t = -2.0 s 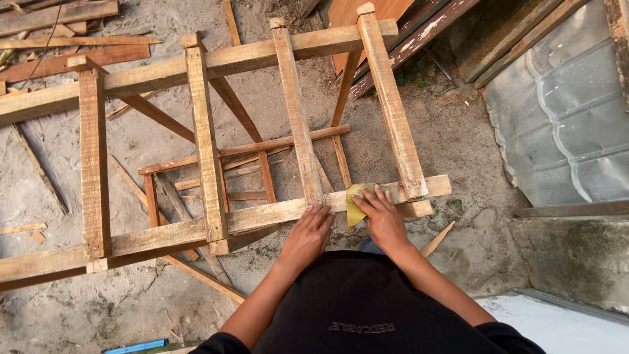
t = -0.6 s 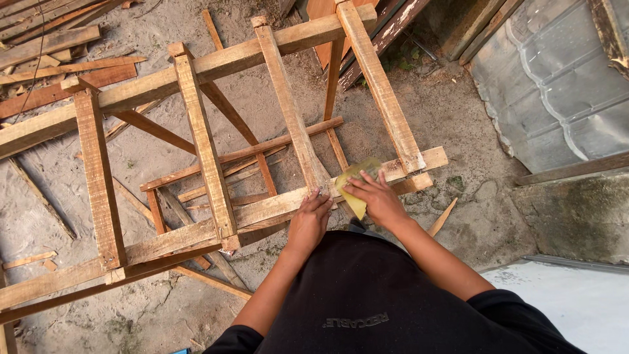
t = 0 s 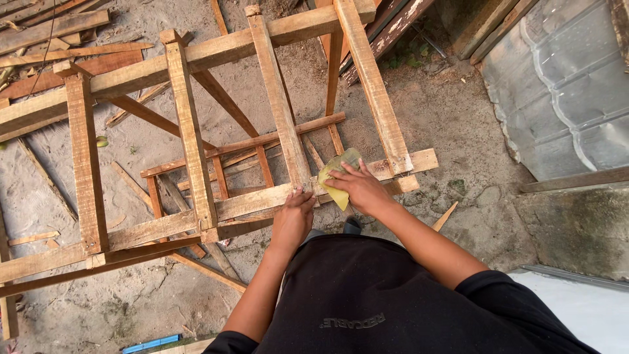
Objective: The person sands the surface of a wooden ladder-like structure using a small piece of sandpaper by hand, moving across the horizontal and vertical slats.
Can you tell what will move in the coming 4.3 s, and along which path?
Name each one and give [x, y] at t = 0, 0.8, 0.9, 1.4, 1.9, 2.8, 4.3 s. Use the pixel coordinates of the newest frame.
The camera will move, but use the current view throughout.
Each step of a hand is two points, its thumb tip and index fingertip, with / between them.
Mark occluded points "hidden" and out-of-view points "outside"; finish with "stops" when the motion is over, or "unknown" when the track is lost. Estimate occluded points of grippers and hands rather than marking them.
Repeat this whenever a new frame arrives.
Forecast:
yellow-green sandpaper sheet: [338, 175] [334, 174] [332, 177] [341, 175] [352, 175] [357, 179] [350, 190]
right hand: [348, 192]/[322, 181] [350, 189]/[319, 186] [346, 191]/[316, 188] [350, 191]/[325, 178] [357, 187]/[333, 173] [368, 194]/[341, 180] [365, 201]/[340, 186]

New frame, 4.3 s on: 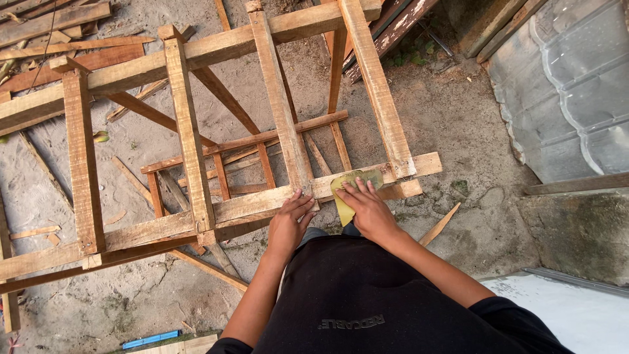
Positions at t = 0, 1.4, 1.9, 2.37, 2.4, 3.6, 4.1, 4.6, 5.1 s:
yellow-green sandpaper sheet: [352, 191] [359, 178] [361, 177] [355, 185] [352, 187] [340, 185] [336, 178] stops
right hand: [367, 202]/[341, 186] [370, 192]/[351, 171] [365, 193]/[351, 173] [364, 198]/[343, 181] [364, 199]/[341, 184] [347, 195]/[323, 186] [348, 196]/[323, 186] [339, 231]/[321, 186] [333, 239]/[321, 185]

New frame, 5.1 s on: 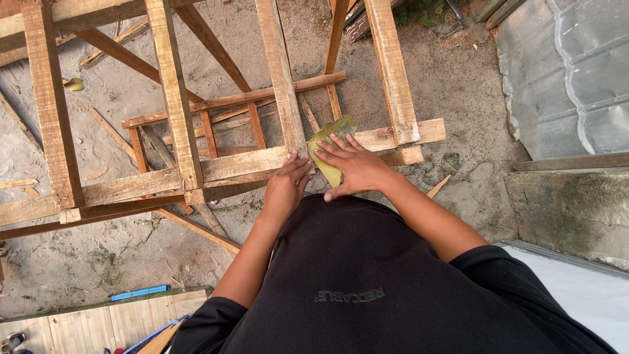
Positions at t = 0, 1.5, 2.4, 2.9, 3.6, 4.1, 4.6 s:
yellow-green sandpaper sheet: [329, 146] [333, 153] [345, 152] [359, 145] [356, 155] [337, 144] [330, 135]
left hand: [310, 176]/[311, 164] [311, 177]/[312, 164] [309, 177]/[310, 165] [309, 178]/[310, 165] [310, 178]/[311, 167] [314, 186]/[312, 165] [280, 193]/[275, 173]
right hand: [325, 204]/[315, 149] [345, 162]/[314, 156] [357, 162]/[330, 153] [368, 165]/[346, 149] [371, 167]/[344, 155] [337, 161]/[325, 142] [327, 154]/[316, 133]

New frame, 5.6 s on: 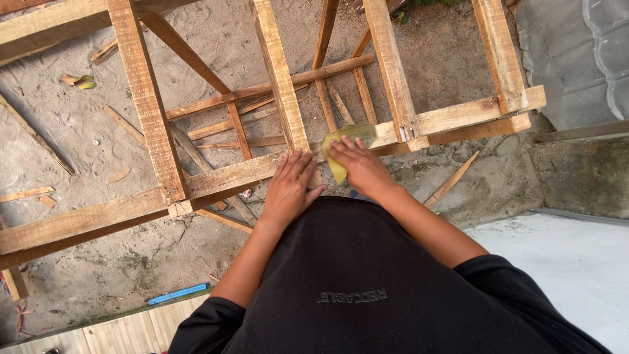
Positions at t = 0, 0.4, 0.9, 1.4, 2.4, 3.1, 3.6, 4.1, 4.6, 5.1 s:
yellow-green sandpaper sheet: [345, 147] [343, 139] [340, 147] [341, 149] [350, 145] [344, 153] [354, 142] [349, 133] [343, 132] [339, 134]
right hand: [355, 158]/[325, 143] [349, 167]/[327, 148] [347, 174]/[323, 156] [351, 167]/[323, 152] [353, 172]/[337, 147] [355, 171]/[327, 157] [360, 166]/[335, 144] [356, 161]/[334, 144] [352, 158]/[327, 145] [348, 153]/[322, 146]

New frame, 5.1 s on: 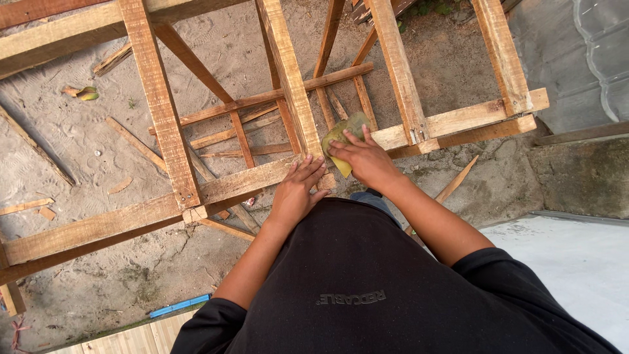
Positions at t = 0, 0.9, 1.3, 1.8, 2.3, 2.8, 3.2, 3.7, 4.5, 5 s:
yellow-green sandpaper sheet: [345, 139] [349, 140] [346, 147] [352, 149] [374, 145] [352, 157] [359, 153] [352, 157] [377, 143] [361, 149]
right hand: [354, 157]/[328, 151] [353, 159]/[331, 147] [351, 166]/[326, 157] [354, 169]/[333, 156] [373, 168]/[360, 145] [362, 165]/[338, 155] [365, 169]/[349, 150] [359, 177]/[344, 148] [386, 149]/[370, 133] [380, 148]/[354, 136]

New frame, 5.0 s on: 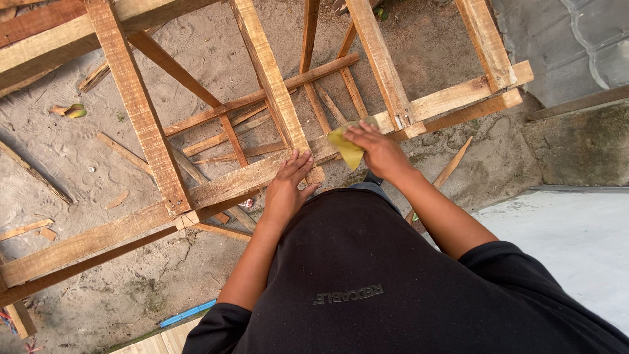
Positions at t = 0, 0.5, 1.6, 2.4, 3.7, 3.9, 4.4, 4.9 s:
yellow-green sandpaper sheet: [350, 141] [354, 141] [362, 143] [361, 141] [344, 137] [335, 149] [333, 150] [348, 137]
right hand: [369, 138]/[342, 128] [377, 141]/[348, 129] [383, 145]/[357, 132] [372, 152]/[357, 132] [349, 145]/[330, 127] [346, 145]/[323, 133] [343, 150]/[323, 136] [355, 144]/[339, 125]

